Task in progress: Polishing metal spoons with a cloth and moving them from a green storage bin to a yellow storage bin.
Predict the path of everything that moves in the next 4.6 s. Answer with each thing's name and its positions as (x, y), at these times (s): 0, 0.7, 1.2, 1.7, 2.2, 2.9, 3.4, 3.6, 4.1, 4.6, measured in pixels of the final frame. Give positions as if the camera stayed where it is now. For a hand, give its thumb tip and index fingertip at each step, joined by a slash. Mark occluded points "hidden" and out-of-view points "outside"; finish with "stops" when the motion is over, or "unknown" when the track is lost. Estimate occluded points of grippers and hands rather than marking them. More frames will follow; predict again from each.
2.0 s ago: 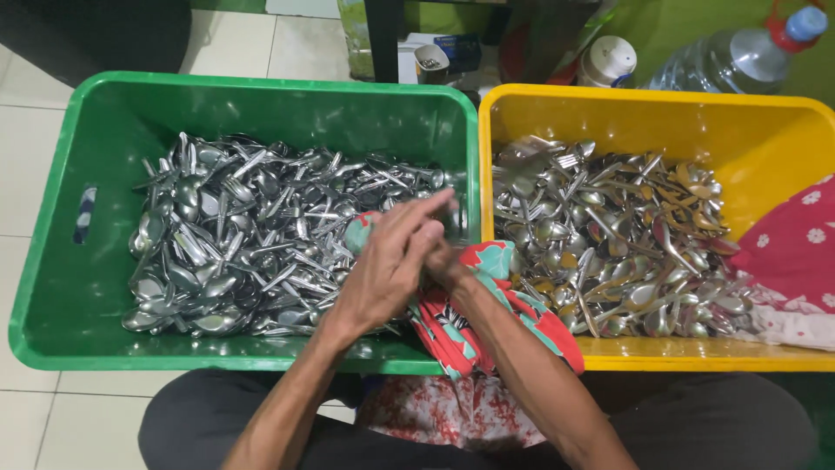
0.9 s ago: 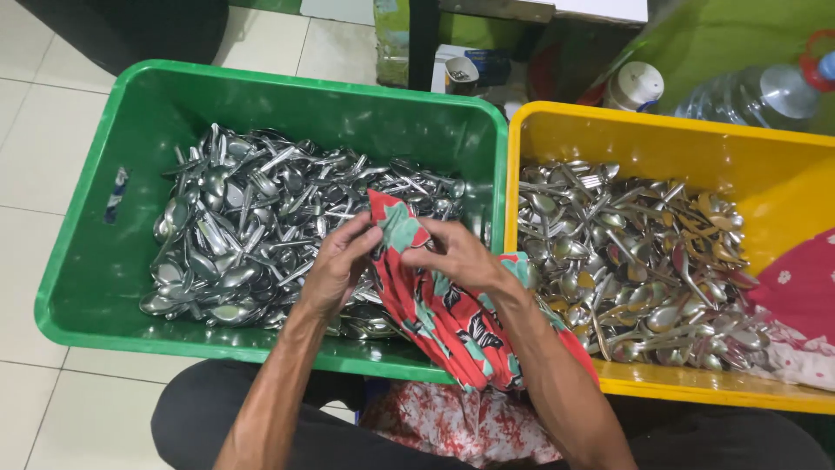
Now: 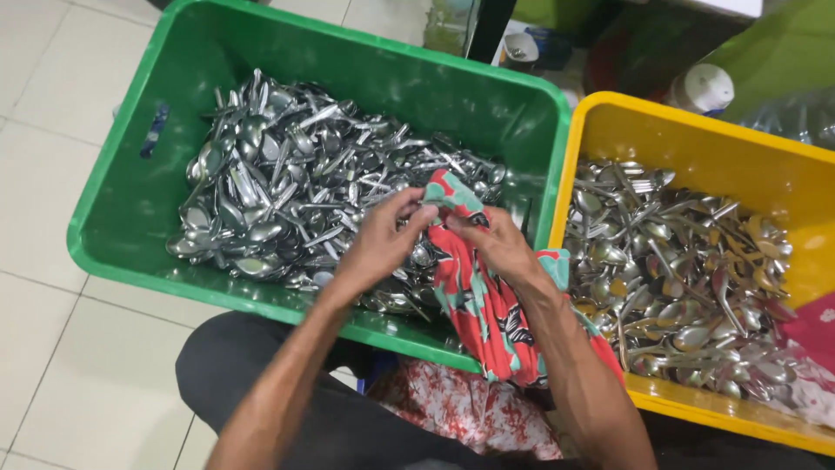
red and teal floral cloth: (485, 298) (488, 301) (487, 312) (689, 450) (542, 308) (553, 302) (548, 298) stops
metal spoon: hidden hidden (249, 147) (347, 177) (409, 183) (419, 221) (429, 212) (426, 195) (436, 227) (413, 216)
left hand: (429, 212)/(432, 198) (291, 163)/(277, 157) (255, 178)/(254, 162) (305, 188)/(308, 197) (377, 219)/(390, 222) (403, 233)/(416, 246) (402, 229)/(415, 242) (395, 225)/(409, 237) (397, 245)/(409, 255) (395, 227)/(412, 235)
right hand: (438, 230)/(439, 229) (439, 195)/(435, 206) (442, 211)/(436, 204) (711, 322)/(558, 322) (472, 174)/(464, 175) (431, 199)/(437, 200) (462, 181)/(469, 177) (478, 178)/(482, 169) (490, 172)/(493, 169) (441, 205)/(432, 178)

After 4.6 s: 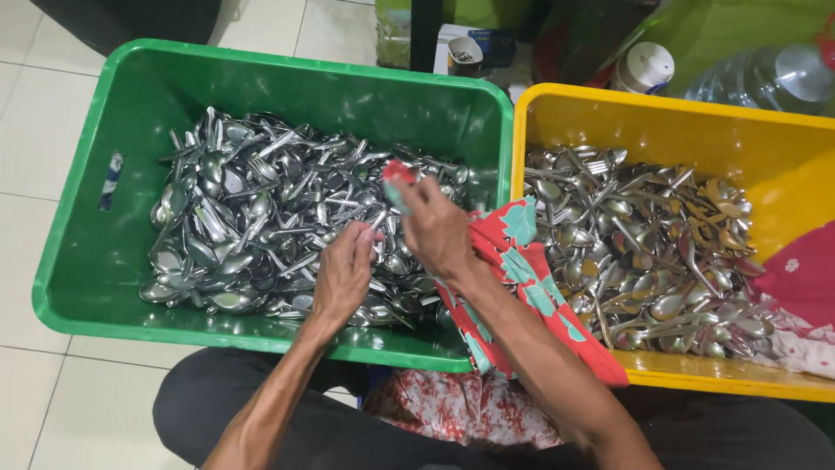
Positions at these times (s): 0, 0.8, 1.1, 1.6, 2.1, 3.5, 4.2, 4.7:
red and teal floral cloth: (515, 281) (522, 284) (519, 284) (517, 285) (473, 295) (487, 303) (490, 303) (496, 303)
metal spoon: (378, 222) (378, 234) (381, 229) (359, 176) (396, 177) (425, 169) (437, 168) (391, 185)
left hand: (361, 235)/(380, 241) (367, 242)/(380, 261) (364, 244)/(381, 260) (357, 237)/(366, 246) (394, 239)/(398, 254) (416, 250)/(422, 267) (425, 258)/(432, 268) (400, 215)/(405, 218)
right hand: (405, 208)/(392, 183) (402, 235)/(390, 220) (402, 231)/(386, 207) (385, 224)/(380, 219) (421, 194)/(403, 191) (427, 190)/(418, 205) (441, 186)/(427, 204) (404, 206)/(394, 224)

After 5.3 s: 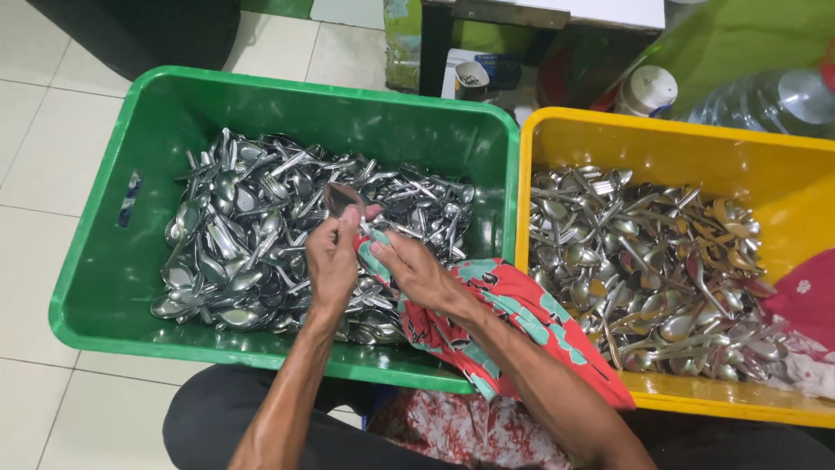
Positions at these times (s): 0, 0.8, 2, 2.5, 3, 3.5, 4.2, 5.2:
red and teal floral cloth: (502, 317) (505, 318) (515, 318) (521, 321) (523, 316) (497, 309) (518, 314) (501, 319)
metal spoon: (352, 213) (309, 192) (398, 243) (407, 239) (402, 244) (422, 229) (413, 233) (340, 246)
left hand: (360, 205)/(374, 231) (310, 209)/(342, 212) (386, 250)/(403, 245) (393, 253)/(410, 255) (391, 252)/(402, 247) (407, 254)/(421, 257) (408, 252)/(418, 274) (305, 203)/(330, 205)
right hand: (380, 247)/(382, 267) (402, 230)/(385, 235) (406, 213)/(399, 207) (414, 204)/(411, 200) (413, 224)/(412, 222) (443, 196)/(434, 192) (398, 230)/(405, 235) (366, 277)/(359, 264)

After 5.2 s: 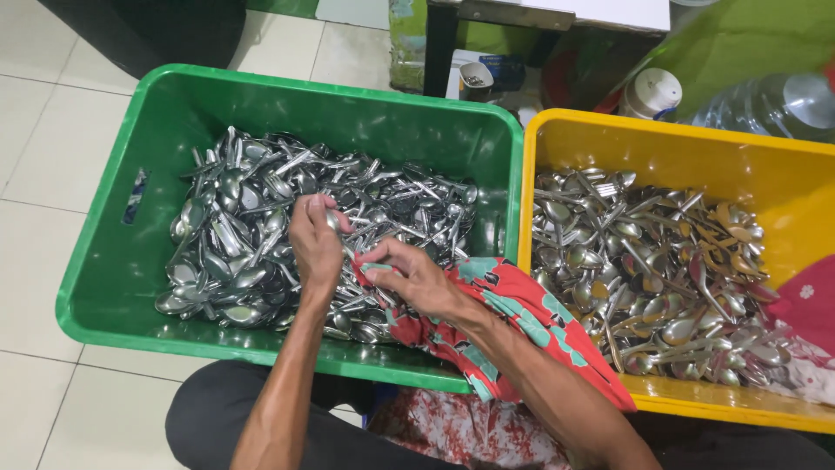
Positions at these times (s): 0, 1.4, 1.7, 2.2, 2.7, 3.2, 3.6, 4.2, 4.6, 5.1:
red and teal floral cloth: (502, 317) (518, 313) (511, 319) (502, 320) (454, 307) (466, 313) (471, 308) (493, 310) stops
metal spoon: (343, 243) (397, 233) (355, 199) hidden hidden hidden hidden hidden hidden hidden
metal spoon: hidden hidden hidden hidden hidden hidden hidden hidden (253, 200) (361, 197)
left hand: (309, 200)/(333, 202) (386, 253)/(401, 252) (355, 228)/(366, 215) (395, 193)/(380, 180) (367, 218)/(371, 217) (384, 234)/(389, 228) (283, 199)/(279, 194) (272, 188)/(269, 181) (248, 189)/(254, 190) (348, 246)/(358, 235)
right hand: (368, 274)/(362, 261) (409, 212)/(411, 213) (399, 257)/(397, 227) (400, 231)/(395, 219) (404, 231)/(398, 227) (402, 242)/(401, 224) (394, 219)/(402, 232) (405, 223)/(408, 226) (429, 207)/(403, 205) (434, 202)/(425, 195)

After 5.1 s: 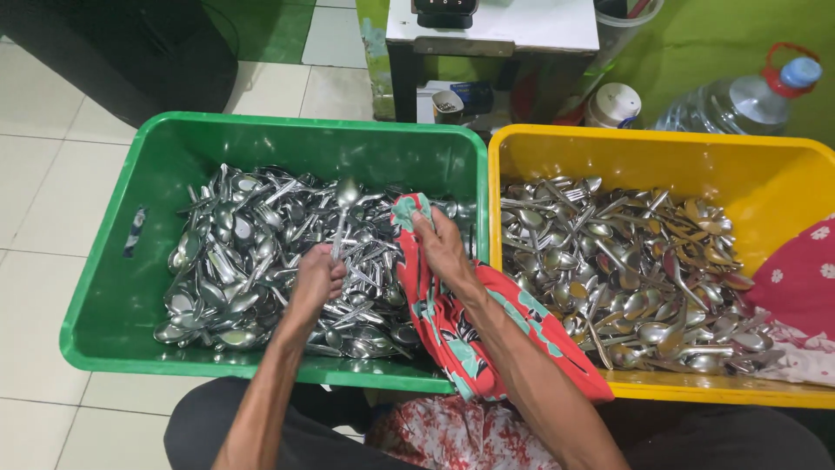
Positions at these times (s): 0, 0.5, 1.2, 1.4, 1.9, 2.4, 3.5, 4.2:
metal spoon: (343, 217) (373, 228) (380, 256) (378, 254) (381, 227) (368, 230) (379, 249) (382, 249)
left hand: (333, 263)/(343, 253) (351, 262)/(364, 266) (361, 272)/(375, 287) (360, 272)/(376, 286) (351, 266)/(373, 267) (356, 268)/(362, 267) (369, 275)/(374, 274) (370, 271)/(379, 270)
right hand: (408, 215)/(401, 211) (416, 211)/(411, 192) (398, 224)/(389, 211) (400, 222)/(393, 209) (422, 207)/(415, 201) (424, 207)/(413, 212) (394, 234)/(399, 240) (391, 238)/(397, 233)

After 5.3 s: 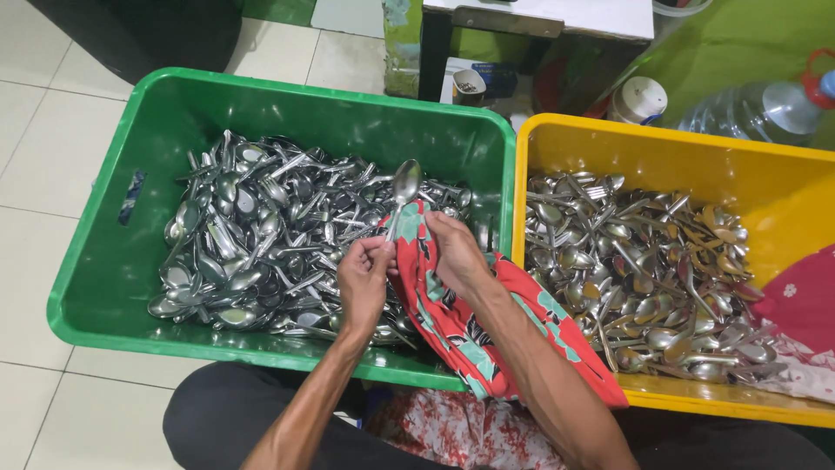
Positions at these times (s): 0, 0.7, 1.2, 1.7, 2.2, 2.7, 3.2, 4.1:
red and teal floral cloth: (470, 311) (487, 316) (484, 319) (484, 323) (479, 316) (484, 322) (491, 302) (484, 306)
metal spoon: (399, 202) (401, 209) (412, 217) (449, 214) (489, 191) (475, 160) (429, 233) (420, 250)
left hand: (388, 246)/(387, 241) (391, 231)/(392, 228) (407, 246)/(422, 253) (421, 261)/(420, 292) (397, 256)/(412, 268) (422, 262)/(426, 271) (398, 251)/(404, 259) (420, 246)/(421, 249)
right hand: (434, 216)/(429, 219) (402, 230)/(415, 210) (416, 225)/(413, 231) (440, 192)/(443, 219) (521, 164)/(507, 169) (509, 177)/(503, 169) (444, 246)/(431, 214) (435, 277)/(454, 290)

